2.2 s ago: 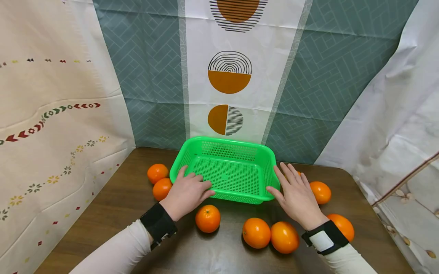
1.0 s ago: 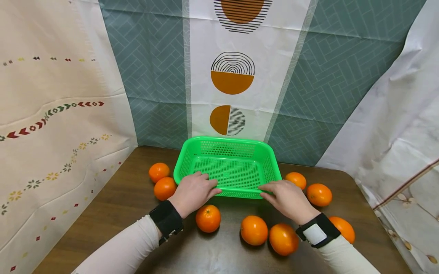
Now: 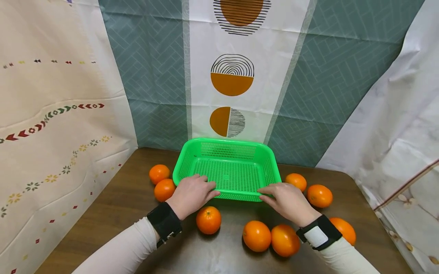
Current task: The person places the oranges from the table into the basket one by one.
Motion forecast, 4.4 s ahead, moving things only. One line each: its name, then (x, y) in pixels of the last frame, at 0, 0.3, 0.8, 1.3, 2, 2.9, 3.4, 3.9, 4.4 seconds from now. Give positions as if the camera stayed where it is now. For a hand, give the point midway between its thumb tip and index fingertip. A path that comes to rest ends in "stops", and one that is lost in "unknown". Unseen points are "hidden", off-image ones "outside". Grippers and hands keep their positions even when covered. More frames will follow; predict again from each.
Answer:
left hand: (213, 194) (211, 194) (212, 191) (216, 184) (219, 214) (218, 230) stops

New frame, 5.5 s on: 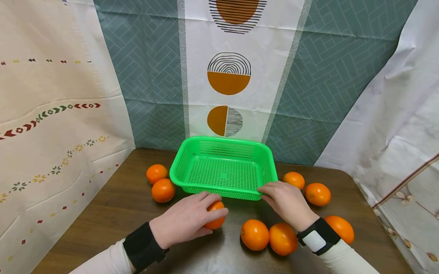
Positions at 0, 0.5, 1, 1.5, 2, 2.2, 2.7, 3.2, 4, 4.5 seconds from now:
orange: (214, 215) (212, 188) (205, 170) (202, 163) (198, 170) (197, 171) (195, 174) (195, 175) stops
left hand: (217, 225) (216, 193) (208, 171) (204, 164) (200, 170) (199, 173) (198, 176) (197, 178) (198, 176) (200, 175)

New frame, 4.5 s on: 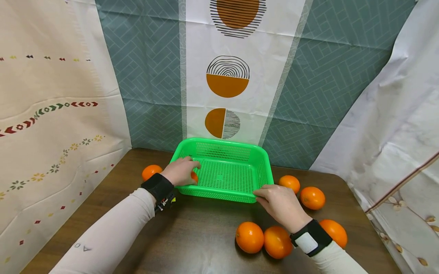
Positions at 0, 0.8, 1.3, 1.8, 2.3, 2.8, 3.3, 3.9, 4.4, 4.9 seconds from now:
left hand: (196, 177) (194, 165) (179, 174) (170, 184) (166, 191) (166, 192) (165, 192) (163, 194) (161, 194) (157, 188)

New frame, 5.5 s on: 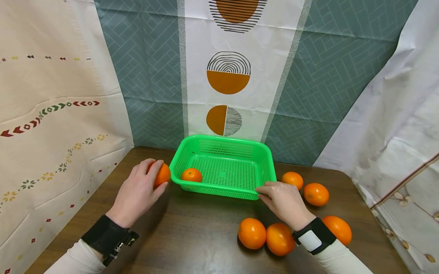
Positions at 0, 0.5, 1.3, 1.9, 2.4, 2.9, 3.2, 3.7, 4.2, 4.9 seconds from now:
orange: (160, 174) (168, 166) (181, 158) (191, 154) (196, 152) (199, 156) (200, 158) (199, 159) (197, 161) (197, 163)
left hand: (162, 174) (170, 167) (184, 159) (193, 154) (198, 151) (201, 156) (202, 156) (201, 156) (198, 159) (199, 161)

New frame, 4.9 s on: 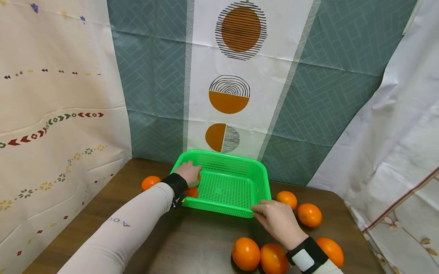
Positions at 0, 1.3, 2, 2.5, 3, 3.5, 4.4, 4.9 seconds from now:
left hand: (197, 175) (198, 174) (203, 170) (202, 169) (194, 171) (181, 172) (160, 177) (160, 184)

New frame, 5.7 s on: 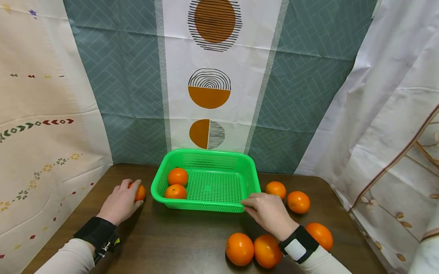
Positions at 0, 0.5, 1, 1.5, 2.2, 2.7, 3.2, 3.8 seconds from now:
orange: (137, 192) (136, 187) (141, 177) (149, 171) (171, 172) (187, 175) (193, 181) (196, 186)
left hand: (138, 193) (138, 188) (143, 177) (150, 171) (173, 171) (188, 175) (194, 181) (198, 185)

